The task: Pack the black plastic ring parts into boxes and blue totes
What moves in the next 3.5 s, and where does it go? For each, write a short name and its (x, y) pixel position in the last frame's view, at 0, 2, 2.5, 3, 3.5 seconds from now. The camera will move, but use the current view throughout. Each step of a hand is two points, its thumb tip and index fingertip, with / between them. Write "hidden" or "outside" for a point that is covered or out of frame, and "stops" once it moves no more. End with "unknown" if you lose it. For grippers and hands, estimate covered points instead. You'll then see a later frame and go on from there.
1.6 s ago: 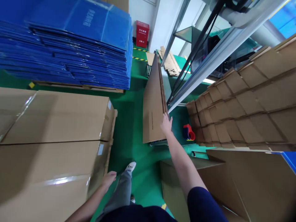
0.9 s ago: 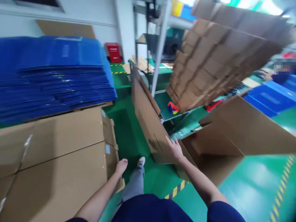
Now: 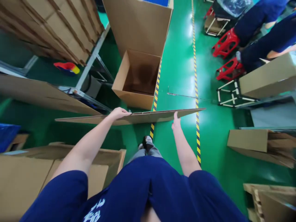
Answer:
brown cardboard box: (136, 117) (155, 135) (157, 141) (158, 141) (161, 135)
right hand: (179, 122)/(185, 120) (182, 145)/(182, 131) (154, 141)/(155, 133) (147, 144)/(143, 139) (179, 123)/(179, 119)

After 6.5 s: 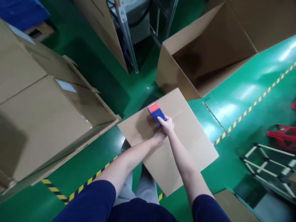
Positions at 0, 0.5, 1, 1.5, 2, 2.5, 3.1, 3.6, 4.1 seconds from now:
brown cardboard box: hidden (168, 137) (167, 133) (169, 135) (175, 138) (165, 131) (178, 139) (181, 143) (179, 141)
blue and orange tape dispenser: (157, 114) (156, 119) (156, 121) (160, 124) (156, 125) (189, 173) (195, 173) (202, 180) (201, 187)
right hand: (158, 117)/(160, 121) (156, 122)/(159, 126) (156, 125)/(159, 130) (157, 126)/(160, 132) (156, 129)/(156, 132) (191, 177)/(191, 181) (191, 172)/(191, 172) (200, 181)/(199, 181) (196, 185)/(194, 186)

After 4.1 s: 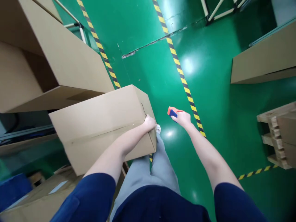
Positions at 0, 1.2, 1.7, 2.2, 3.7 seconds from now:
brown cardboard box: (106, 128) (101, 128) (105, 129) hidden (149, 109)
blue and orange tape dispenser: (174, 113) (146, 126) (149, 125) (164, 173) (126, 193)
left hand: (164, 124)/(158, 126) (132, 71)/(131, 70) (134, 80)/(135, 83) unknown
right hand: (171, 117)/(175, 118) (143, 131)/(144, 133) (145, 129)/(147, 133) (161, 175)/(162, 177) (124, 196)/(128, 197)

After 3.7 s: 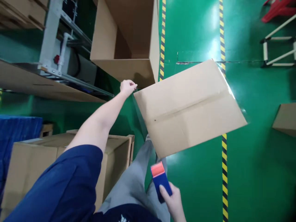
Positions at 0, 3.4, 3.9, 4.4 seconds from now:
brown cardboard box: (187, 108) (187, 108) (187, 108) (191, 119)
blue and orange tape dispenser: (160, 180) (26, 41) hidden hidden
right hand: (161, 182)/(160, 187) (29, 45)/(19, 35) (107, 83)/(120, 86) (135, 96)/(139, 99)

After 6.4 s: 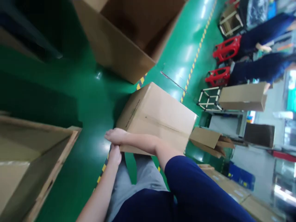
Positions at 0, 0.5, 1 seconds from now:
brown cardboard box: (155, 120) (161, 117) (174, 124)
right hand: (110, 138)/(107, 139) (182, 143)/(179, 144) (180, 151)/(175, 150)

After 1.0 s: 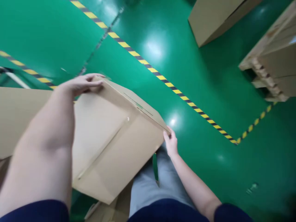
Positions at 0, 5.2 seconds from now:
brown cardboard box: (113, 139) outside
left hand: (107, 83)/(107, 79) outside
right hand: (165, 131)/(167, 127) outside

